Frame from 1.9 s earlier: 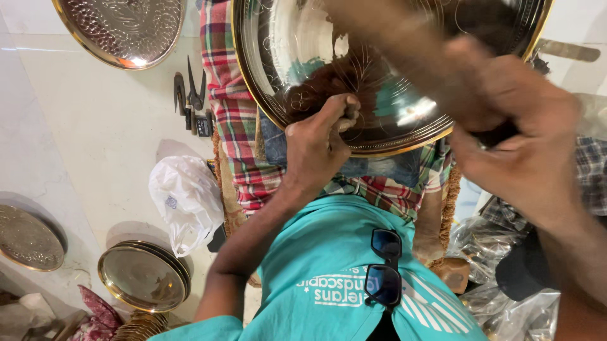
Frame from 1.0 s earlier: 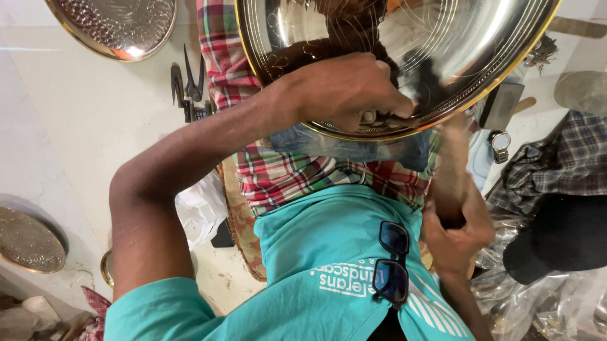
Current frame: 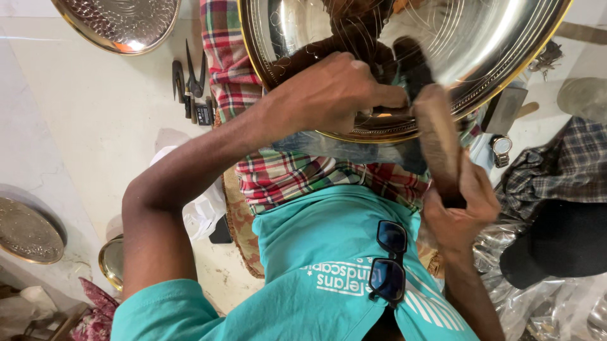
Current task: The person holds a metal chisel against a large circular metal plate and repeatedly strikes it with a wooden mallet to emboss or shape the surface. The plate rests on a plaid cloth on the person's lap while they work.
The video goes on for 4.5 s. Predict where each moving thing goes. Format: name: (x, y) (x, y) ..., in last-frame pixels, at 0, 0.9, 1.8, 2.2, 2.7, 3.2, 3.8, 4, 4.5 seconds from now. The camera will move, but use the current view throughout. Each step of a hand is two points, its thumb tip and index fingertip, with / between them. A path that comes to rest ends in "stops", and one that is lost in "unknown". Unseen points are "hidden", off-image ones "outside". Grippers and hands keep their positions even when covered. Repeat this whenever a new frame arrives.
wooden mallet: (440, 144) (403, 75) (390, 65) (362, 57) (407, 82) (455, 127) (446, 172) (438, 170) (443, 160)
small metal chisel: (394, 106) (340, 101) (351, 97) (350, 98) (374, 102) (398, 106) (408, 112) (410, 120) (403, 112)
left hand: (357, 108)/(398, 101) (337, 120)/(332, 84) (347, 112)/(349, 86) (340, 112)/(344, 88) (352, 117)/(370, 96) (370, 111)/(409, 96) (369, 102)/(414, 105) (376, 106)/(417, 107) (367, 102)/(410, 102)
right hand: (436, 181)/(457, 161) (481, 98)/(423, 32) (467, 113)/(422, 43) (464, 114)/(402, 48) (493, 126)/(464, 47) (471, 178)/(498, 134) (427, 202)/(454, 175) (417, 206)/(448, 179) (432, 190)/(446, 178)

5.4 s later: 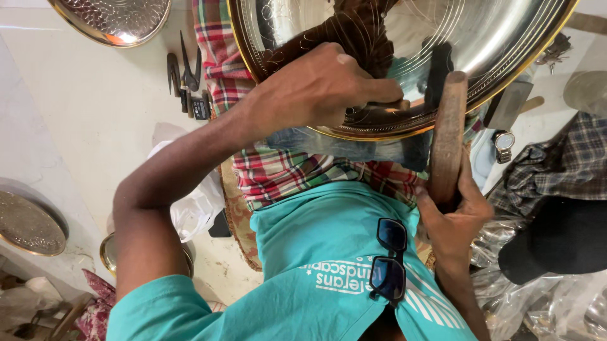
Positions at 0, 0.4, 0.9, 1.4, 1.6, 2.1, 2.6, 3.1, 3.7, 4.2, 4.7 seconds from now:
wooden mallet: (448, 140) (437, 147) (434, 108) (465, 45) (414, 39) (387, 80) (362, 66) (352, 58) (443, 114) (441, 122) (430, 167)
small metal chisel: (393, 104) (396, 110) (380, 89) (346, 85) (334, 87) (330, 113) (330, 104) (336, 101) (388, 84) (395, 88) (399, 114)
left hand: (350, 96)/(400, 89) (357, 92)/(404, 95) (349, 101)/(386, 82) (331, 116)/(342, 74) (328, 113)/(331, 79) (334, 117)/(332, 89) (327, 107)/(325, 84) (330, 114)/(335, 80) (351, 94)/(391, 69) (359, 85)/(393, 83) (371, 101)/(409, 105)
right hand: (420, 185)/(457, 146) (427, 182)/(459, 156) (455, 164)/(476, 123) (512, 128)/(502, 41) (504, 95)/(438, 26) (485, 93)/(401, 49) (471, 98)/(390, 42) (467, 94)/(394, 30) (418, 173)/(456, 123) (442, 168)/(472, 138) (420, 186)/(446, 176)

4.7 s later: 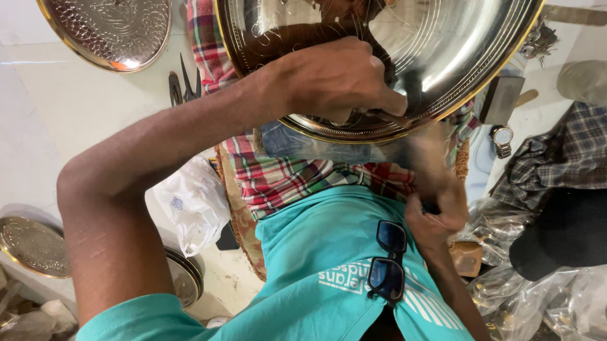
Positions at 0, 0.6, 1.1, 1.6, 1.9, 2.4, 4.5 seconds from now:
wooden mallet: (429, 166) (454, 119) (391, 73) (418, 55) (454, 47) (453, 105) (558, 59)
small metal chisel: (391, 117) (382, 95) (334, 98) (345, 86) (354, 85) (371, 86) (233, 11)
large gold-rimmed metal plate: (379, 32) (379, 32) (379, 32) (379, 32) (379, 32) (379, 32) (398, 8)
left hand: (363, 106)/(399, 107) (336, 96)/(372, 88) (330, 115)/(335, 75) (331, 110)/(345, 74) (335, 113)/(350, 76) (339, 106)/(372, 78) outside
right hand: (422, 185)/(446, 174) (443, 167)/(464, 128) (476, 119)/(434, 55) (457, 117)/(458, 47) (466, 114)/(454, 50) (470, 161)/(483, 106) (467, 92)/(489, 88)

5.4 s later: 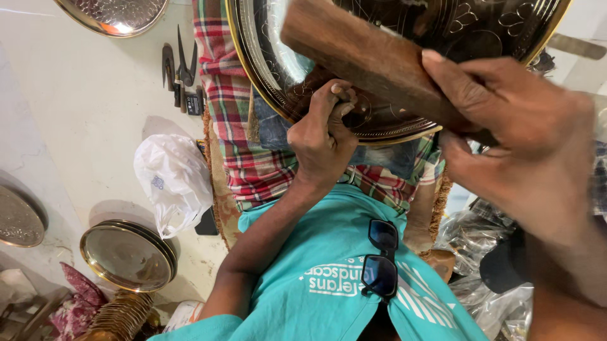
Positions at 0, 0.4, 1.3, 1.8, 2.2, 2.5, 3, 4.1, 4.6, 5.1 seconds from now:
wooden mallet: (379, 68) (406, 85) (448, 189) (480, 156) (416, 73) (504, 70) (436, 134) (464, 74) (471, 142) (416, 172)
small metal chisel: (341, 97) (347, 106) (403, 130) (400, 115) (339, 96) (306, 55) (321, 85) (356, 102) (375, 112) (380, 126)
large gold-rimmed metal plate: (395, 34) (395, 34) (395, 34) (395, 34) (395, 34) (410, 28) (404, 39) stops
left hand: (331, 109)/(338, 82) (341, 123)/(352, 93) (375, 111)/(404, 120) (349, 110)/(397, 107) (336, 104)/(340, 85) (332, 66)/(320, 42) (320, 97)/(325, 71) (324, 129)/(354, 91) (354, 135)/(372, 108) (338, 110)/(379, 114)
right hand: (453, 129)/(426, 61) (477, 131)/(453, 61) (412, 210)/(436, 191) (445, 182)/(467, 154) (492, 130)/(466, 40) (456, 133)/(500, 61) (421, 178)/(456, 137) (459, 136)/(470, 54) (436, 189)/(453, 153) (404, 206)/(433, 175)

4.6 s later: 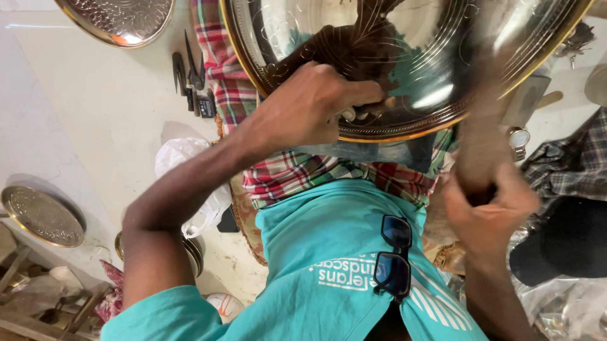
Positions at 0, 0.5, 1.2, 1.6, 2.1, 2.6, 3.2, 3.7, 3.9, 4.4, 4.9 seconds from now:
wooden mallet: (484, 128) (428, 161) (478, 123) (415, 124) (428, 154) (431, 147) (409, 92) (380, 61) (373, 57) (393, 71) (398, 77)
small metal chisel: (379, 105) (386, 118) (376, 100) (362, 96) (378, 114) (375, 110) (327, 90) (320, 86) (314, 88) (332, 88) (327, 93)
left hand: (359, 129)/(375, 101) (343, 105)/(384, 106) (331, 111)/(385, 82) (325, 116)/(359, 81) (338, 105)/(384, 104) (327, 103)/(380, 87) (310, 113)/(327, 81) (314, 94)/(314, 69) (308, 101)/(312, 74) (315, 114)/(332, 71) (316, 113)/(330, 82)
right hand: (448, 178)/(465, 141) (417, 197)/(446, 163) (433, 171)/(445, 143) (428, 172)/(451, 124) (417, 192)/(446, 158) (420, 185)/(440, 155) (469, 142)/(466, 73) (450, 122)/(423, 45) (448, 122)/(402, 50) (459, 118)/(449, 54) (461, 123)/(437, 56)

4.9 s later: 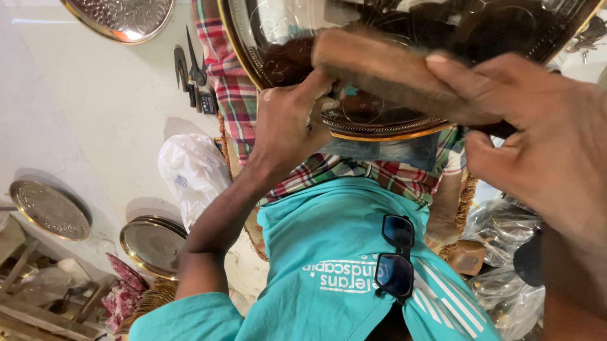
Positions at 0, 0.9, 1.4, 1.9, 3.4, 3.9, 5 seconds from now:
wooden mallet: (403, 78) (399, 42) (429, 72) (436, 131) (458, 48) (465, 87) (461, 57)
small metal chisel: (330, 93) (332, 80) (356, 78) (380, 91) (351, 74) (339, 50) (373, 56)
left hand: (319, 113)/(333, 81) (324, 106)/(335, 72) (326, 103)/(353, 71) (342, 102)/(371, 83) (323, 108)/(352, 60) (335, 59)/(343, 35) (342, 78)/(372, 43)
right hand: (467, 126)/(444, 57) (470, 106)/(421, 35) (473, 138)/(484, 83) (441, 183)/(467, 135) (482, 133)/(478, 63) (449, 151)/(489, 94) (485, 128)/(507, 50)

